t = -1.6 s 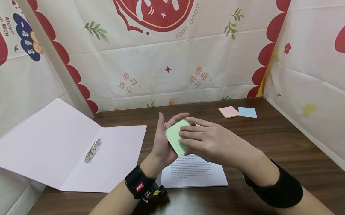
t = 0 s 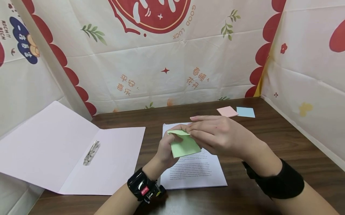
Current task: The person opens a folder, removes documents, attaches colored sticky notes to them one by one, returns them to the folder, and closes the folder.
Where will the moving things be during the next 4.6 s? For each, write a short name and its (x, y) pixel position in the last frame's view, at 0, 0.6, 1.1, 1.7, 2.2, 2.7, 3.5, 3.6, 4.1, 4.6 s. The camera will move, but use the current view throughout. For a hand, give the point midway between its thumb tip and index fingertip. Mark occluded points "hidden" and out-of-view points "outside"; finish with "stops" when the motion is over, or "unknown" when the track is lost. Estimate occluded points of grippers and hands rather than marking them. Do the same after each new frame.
green sticky note pad: (185, 146) (179, 138) (153, 114) (154, 118) stops
single green sticky note: (181, 133) (179, 125) (188, 119) (188, 122) (188, 123) (190, 117) (195, 124) (195, 128) (191, 162) (191, 171)
left hand: (191, 136) (185, 127) (157, 108) (157, 112) (159, 117) (177, 105) (186, 117) (187, 120) (185, 154) (184, 165)
right hand: (197, 137) (199, 129) (204, 124) (203, 127) (203, 127) (204, 122) (208, 118) (211, 120) (205, 152) (205, 162)

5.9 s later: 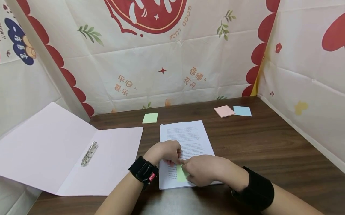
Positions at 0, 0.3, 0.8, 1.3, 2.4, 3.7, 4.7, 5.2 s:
pink sticky note pad: (224, 111) (224, 111) (224, 111) hidden (217, 111) (189, 119) (179, 124) (187, 133)
left hand: (184, 162) (184, 162) (184, 162) (189, 161) (191, 159) (183, 101) (182, 100) (199, 121)
right hand: (195, 179) (204, 177) (204, 172) (214, 110) (224, 110) (198, 110) (186, 125) (197, 120)

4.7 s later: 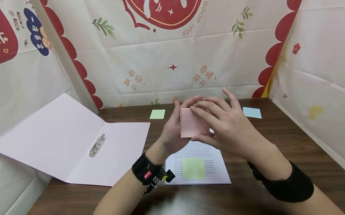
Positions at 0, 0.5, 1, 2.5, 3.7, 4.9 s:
pink sticky note pad: (193, 122) (201, 131) (197, 129) (141, 111) hidden (146, 114)
single pink sticky note: hidden (196, 118) (195, 115) (196, 114) (198, 110) (196, 139)
left hand: (195, 98) (212, 120) (202, 120) (143, 108) (181, 98) (194, 132)
right hand: (198, 124) (212, 120) (211, 116) (213, 116) (214, 112) (207, 131)

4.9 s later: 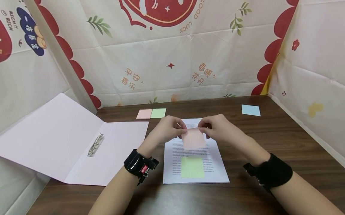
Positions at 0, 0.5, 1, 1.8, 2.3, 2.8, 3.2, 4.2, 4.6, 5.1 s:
single pink sticky note: (194, 139) (191, 146) (192, 145) (190, 147) (192, 142) (192, 144) (194, 144) (194, 144) (190, 145) (191, 148)
left hand: (192, 131) (190, 138) (190, 139) (188, 138) (190, 138) (190, 138) (193, 145) (193, 156) (194, 149) (194, 150)
right hand: (205, 130) (204, 139) (202, 141) (200, 156) (199, 159) (198, 162) (198, 161) (198, 162) (197, 154) (196, 149)

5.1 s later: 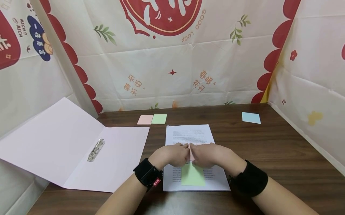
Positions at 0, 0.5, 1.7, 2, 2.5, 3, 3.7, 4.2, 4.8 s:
single pink sticky note: (191, 153) (194, 153) (193, 153) (194, 153) (194, 151) (192, 152) (199, 149) hidden hidden
stapled white printed document: (191, 139) (191, 139) (191, 139) (191, 139) (191, 139) (191, 139) (207, 157) (194, 155) (194, 157)
left hand: (194, 156) (193, 157) (192, 162) (195, 159) (201, 164) (209, 184) (203, 166) (160, 111) (130, 114)
right hand: (197, 154) (206, 154) (204, 154) (204, 154) (201, 153) (205, 156) (215, 132) (212, 152) (196, 195)

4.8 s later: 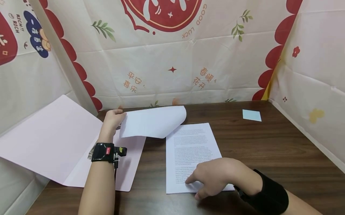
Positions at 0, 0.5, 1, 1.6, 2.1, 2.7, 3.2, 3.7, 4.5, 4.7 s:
blue sticky note pad: (252, 115) (252, 115) (252, 115) (252, 115) (249, 114) (255, 120) (255, 121) (210, 134) (199, 133) (198, 133)
stapled white printed document: (195, 155) (197, 159) (198, 158) (200, 161) stops
left hand: (129, 112) (128, 117) (172, 126) (197, 158) (197, 159) (199, 146) (197, 136) (202, 112) stops
right hand: (197, 193) (198, 198) (199, 198) (227, 111) (256, 119) (260, 120) (257, 113) (212, 123) (205, 137) (207, 139)

